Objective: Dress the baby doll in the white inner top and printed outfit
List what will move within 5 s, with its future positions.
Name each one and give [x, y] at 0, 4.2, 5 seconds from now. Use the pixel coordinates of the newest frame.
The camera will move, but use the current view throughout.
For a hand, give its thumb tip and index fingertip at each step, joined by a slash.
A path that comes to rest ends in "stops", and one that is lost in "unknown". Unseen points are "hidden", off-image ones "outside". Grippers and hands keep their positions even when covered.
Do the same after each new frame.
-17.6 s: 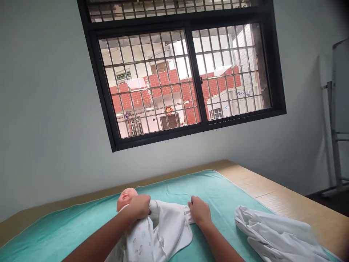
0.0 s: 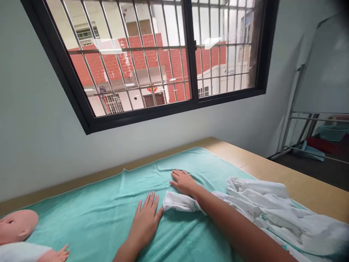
crumpled printed baby pants: [188, 203] outside outside
left hand: [160, 212]/[156, 200] outside/[155, 237] outside
right hand: [168, 187]/[166, 180] [196, 225]/[191, 218] outside/[169, 231]

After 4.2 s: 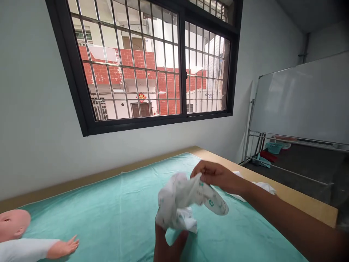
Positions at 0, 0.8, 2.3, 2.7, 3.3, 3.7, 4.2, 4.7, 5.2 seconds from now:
white printed baby top: [259, 188] [259, 188] [259, 188] [246, 197] [203, 173] [131, 235] hidden outside outside
crumpled printed baby pants: [185, 198] [166, 227] [192, 165] [189, 178] stops
left hand: [180, 224]/[164, 207] [159, 221]/[161, 215] [168, 214]/[166, 200] [178, 230]/[177, 212] [170, 223]/[172, 210] [173, 231]/[160, 192] [96, 199]/[101, 194] [69, 213]/[63, 214] [106, 230]/[111, 222]
right hand: [199, 176]/[196, 177] [186, 219]/[177, 196] [200, 147]/[198, 144] [213, 173]/[215, 172] [220, 120]/[216, 126] [167, 170]/[174, 179] [171, 177]/[168, 165] [168, 205]/[167, 192] [165, 195]/[163, 195]

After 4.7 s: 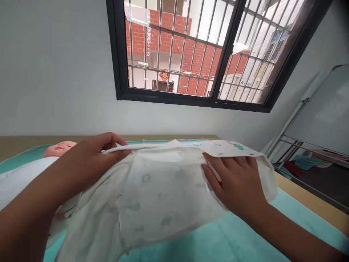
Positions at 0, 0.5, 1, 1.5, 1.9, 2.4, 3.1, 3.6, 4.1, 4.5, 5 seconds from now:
white printed baby top: [161, 193] [148, 197] [151, 196] [154, 197] [149, 192] [149, 193] [149, 195] [149, 195] [148, 196] [148, 195] [148, 189]
left hand: [129, 146]/[120, 147] [141, 173]/[142, 170] [157, 179]/[158, 176] [159, 177]/[162, 173] [162, 178]/[161, 170] [156, 177]/[155, 170] [148, 175]/[147, 170] [148, 175]/[148, 169] [144, 174]/[142, 165] [145, 174]/[144, 164] [161, 208]/[164, 196]
right hand: [205, 168]/[203, 158] [187, 166]/[184, 165] [173, 185]/[167, 177] [178, 174]/[176, 176] [186, 156]/[181, 157] [174, 168]/[174, 171] [185, 162]/[183, 162] [188, 159]/[183, 155] [181, 165]/[174, 165] [183, 163]/[180, 161] [178, 167]/[174, 162]

